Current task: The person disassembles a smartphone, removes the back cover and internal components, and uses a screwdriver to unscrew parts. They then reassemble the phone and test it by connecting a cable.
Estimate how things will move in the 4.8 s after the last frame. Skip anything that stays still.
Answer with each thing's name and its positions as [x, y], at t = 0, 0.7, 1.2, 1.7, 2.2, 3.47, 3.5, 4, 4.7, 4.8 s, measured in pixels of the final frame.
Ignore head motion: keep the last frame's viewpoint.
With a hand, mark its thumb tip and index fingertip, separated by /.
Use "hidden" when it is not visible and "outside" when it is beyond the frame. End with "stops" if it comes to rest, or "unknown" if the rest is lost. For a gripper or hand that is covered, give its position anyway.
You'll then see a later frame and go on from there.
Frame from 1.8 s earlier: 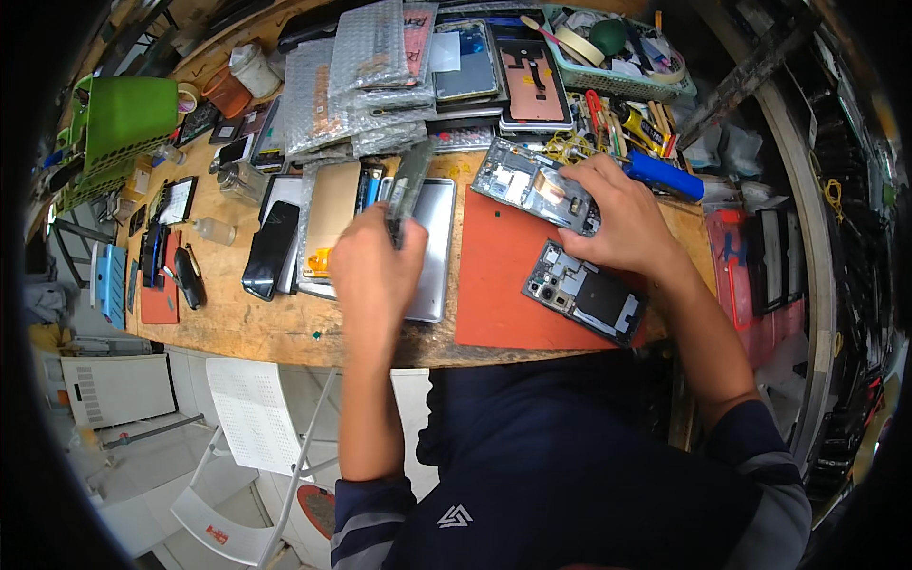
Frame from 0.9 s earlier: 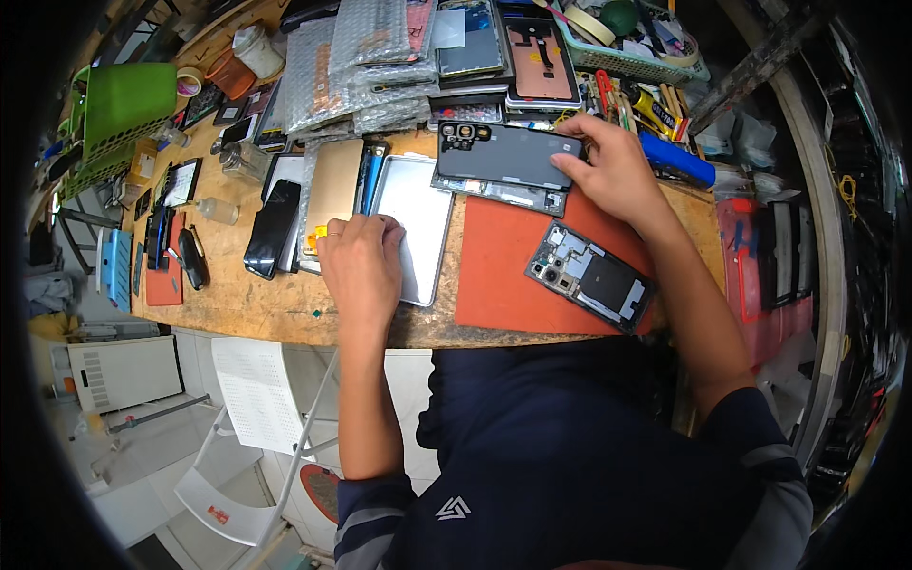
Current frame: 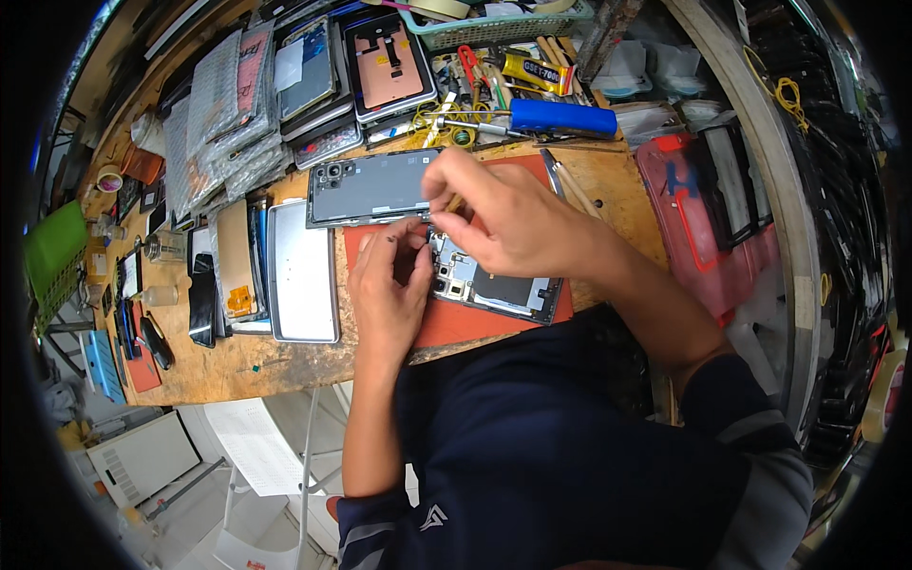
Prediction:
left hand: [421, 250]/[415, 223] [427, 247]/[423, 213] [276, 269]/[271, 266] [291, 260]/[286, 263] [398, 255]/[390, 235] [453, 253]/[443, 222] [454, 252]/[443, 221] [433, 252]/[432, 217] [278, 265]/[273, 261] [284, 255]/[276, 251]
right hand: [441, 218]/[439, 192] [442, 225]/[434, 213] [444, 225]/[435, 208] [433, 223]/[425, 203] [460, 211]/[442, 203] [487, 240]/[463, 219] [491, 241]/[462, 220] [483, 239]/[451, 215] [504, 242]/[467, 221] [505, 237]/[466, 220]

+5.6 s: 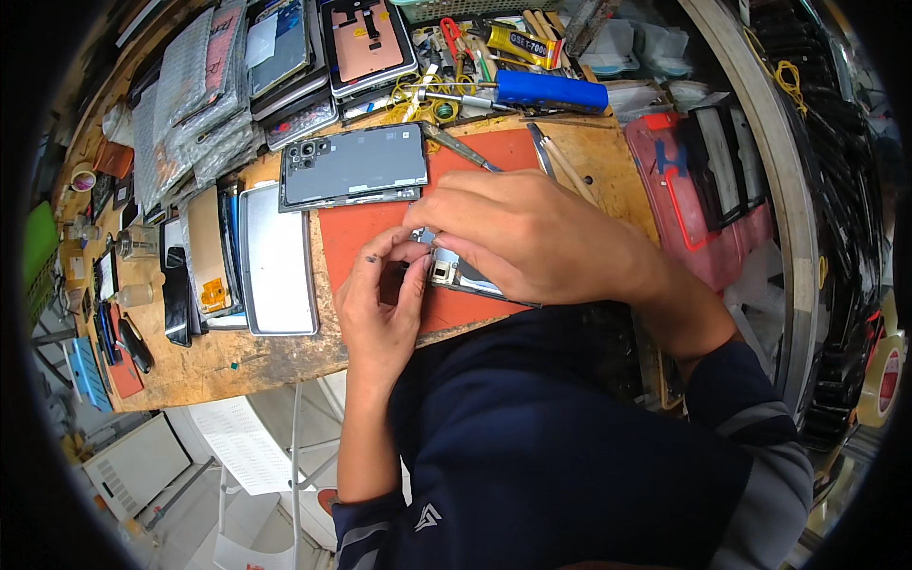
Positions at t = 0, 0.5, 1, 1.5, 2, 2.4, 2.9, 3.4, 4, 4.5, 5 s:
smartphone with open back: [467, 274] [467, 277] [468, 252] [468, 252] [468, 252] [461, 266] [459, 274] [458, 277] [478, 274] [456, 263] [456, 263]
left hand: [422, 260]/[403, 229] [434, 275]/[424, 243] [342, 264]/[335, 255] [261, 269]/[253, 267] [323, 264]/[314, 264] [415, 262]/[394, 212] [413, 259]/[387, 206] [412, 254]/[392, 199] [404, 262]/[405, 208] [271, 295]/[261, 280] [271, 290]/[254, 267]
right hand: [448, 247]/[417, 226] [470, 270]/[425, 252] [469, 274]/[439, 246] [487, 269]/[448, 251] [477, 183]/[458, 160] [436, 249]/[417, 234] [431, 258]/[417, 241] [435, 254]/[412, 240] [437, 244]/[414, 226] [455, 247]/[432, 220] [438, 245]/[395, 219]

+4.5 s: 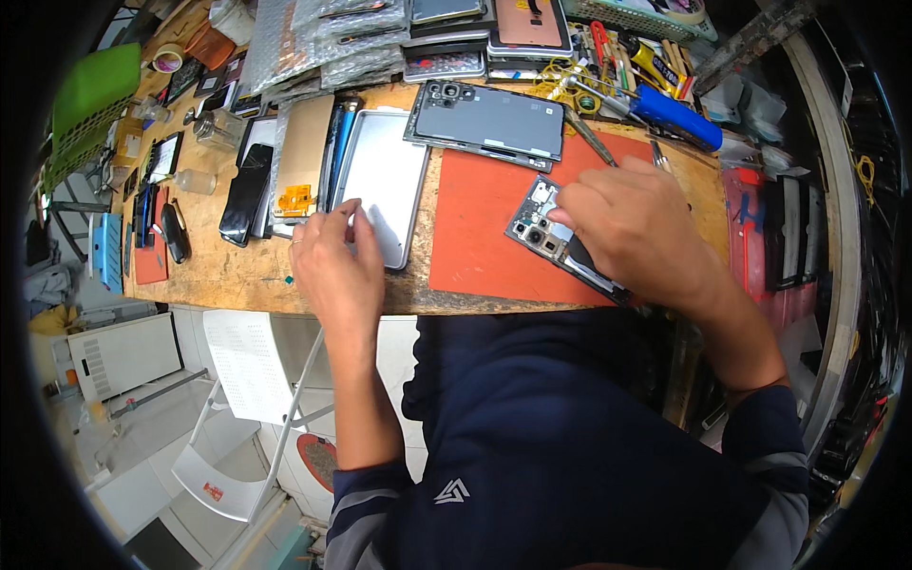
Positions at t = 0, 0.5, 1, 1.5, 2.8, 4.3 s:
smartphone with open back: [567, 242] [567, 242] [567, 242] hidden [546, 210] [560, 228]
small brass screwdriver: hidden hidden [357, 172] [417, 179] hidden hidden
left hand: [358, 219]/[351, 202] [356, 216]/[343, 189] [346, 253]/[343, 246] [395, 222]/[387, 211] [555, 295]/[542, 256] [306, 254]/[302, 246]
right hand: [573, 226]/[561, 194] [561, 219]/[531, 180] [356, 162]/[348, 147] [421, 174]/[397, 148] [571, 284]/[549, 246] [599, 259]/[560, 212]

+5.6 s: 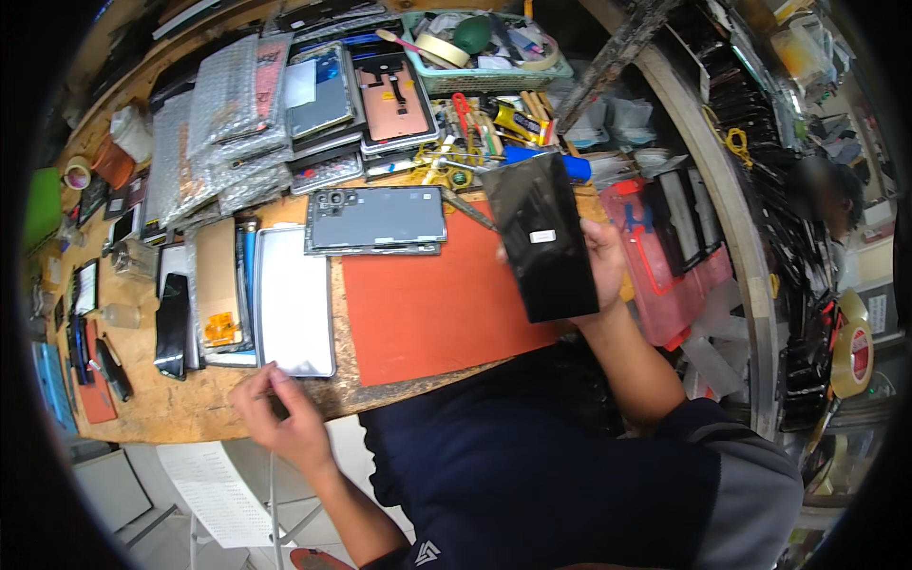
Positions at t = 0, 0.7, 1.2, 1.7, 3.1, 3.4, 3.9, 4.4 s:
phone back cover: [376, 218] [357, 227] [287, 341] [285, 334] [285, 334] hidden hidden hidden
bare phone midframe: [373, 249] [373, 249] [373, 249] [370, 220] [373, 223] [357, 222] [371, 245] [348, 237]
smartphone with open back: [542, 238] [606, 236] [563, 233] [570, 257] [558, 265] [558, 268] [553, 270] [539, 264]
left hand: [273, 374]/[271, 370] [331, 279]/[331, 185] [251, 347]/[234, 331] [383, 250]/[358, 242] [367, 275]/[324, 233] [361, 290]/[312, 236] [334, 278]/[318, 235] [314, 286]/[302, 236]
right hand: [588, 213]/[517, 205] [649, 227]/[601, 213] [609, 222]/[546, 203] [616, 247]/[553, 232] [595, 248]/[544, 235] [598, 249]/[544, 245] [595, 248]/[533, 246] [576, 247]/[520, 231]

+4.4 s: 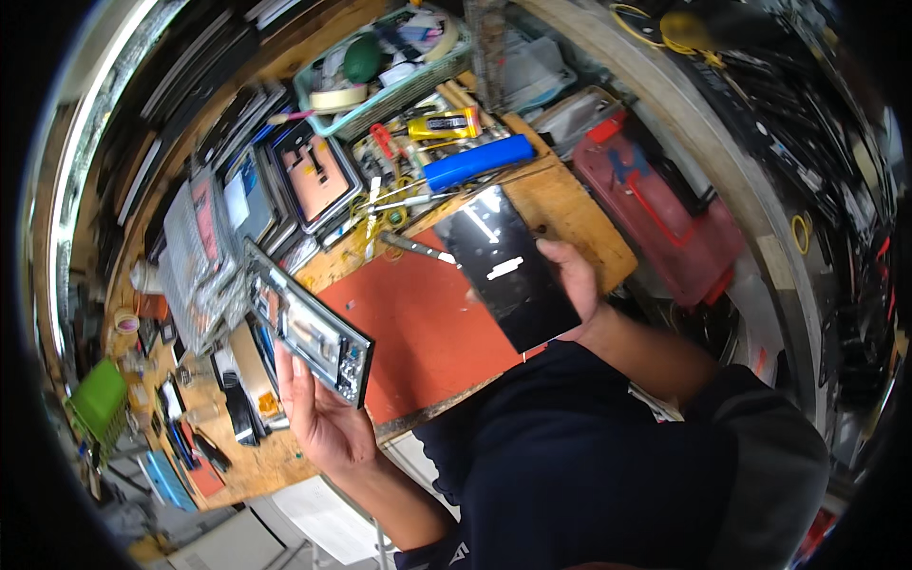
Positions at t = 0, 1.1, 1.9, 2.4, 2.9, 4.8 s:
smartphone with open back: [506, 269] [454, 284] [488, 264] [471, 278] [472, 284] [450, 368]
left hand: [294, 371]/[281, 330] outside outside outside outside unknown
right hand: [542, 237]/[478, 241] [473, 255]/[438, 275] [504, 237]/[460, 254] [490, 254]/[456, 273] [494, 262]/[458, 280] [458, 296]/[454, 252]

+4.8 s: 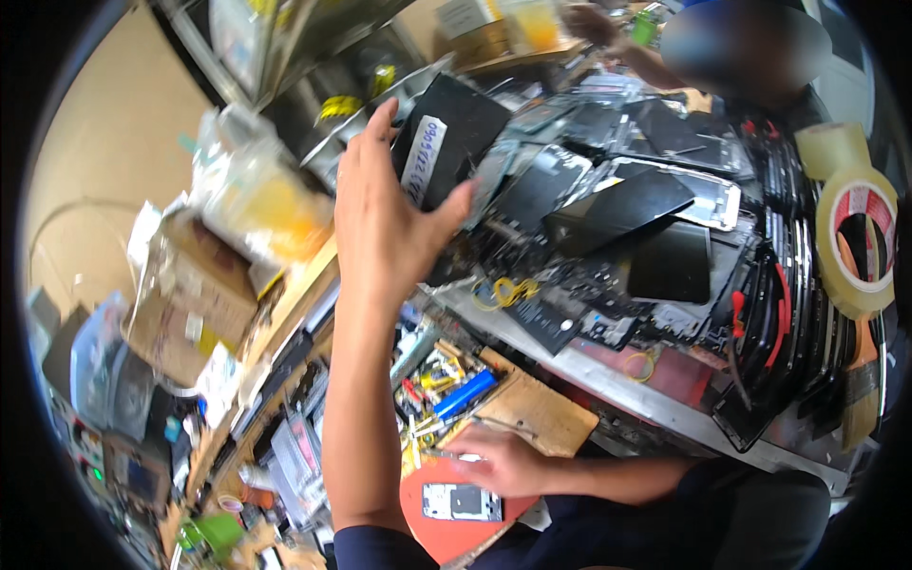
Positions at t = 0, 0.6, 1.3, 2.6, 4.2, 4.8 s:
black phone screen panel: [449, 140] [417, 488] [356, 509] [359, 499] hidden hidden
white handwritten label: [423, 160] [400, 502] [355, 521] [361, 514] [373, 559] [418, 561]
left hand: [457, 195]/[395, 118] [387, 481]/[376, 472] [349, 503]/[345, 501] [355, 501]/[358, 503] [395, 553]/[360, 552] [434, 557]/[401, 561]
right hand: [455, 471]/[451, 449] [407, 465]/[395, 453] [346, 505]/[352, 493] [352, 490]/[355, 480] [345, 285]/[353, 231] [472, 507]/[463, 473]

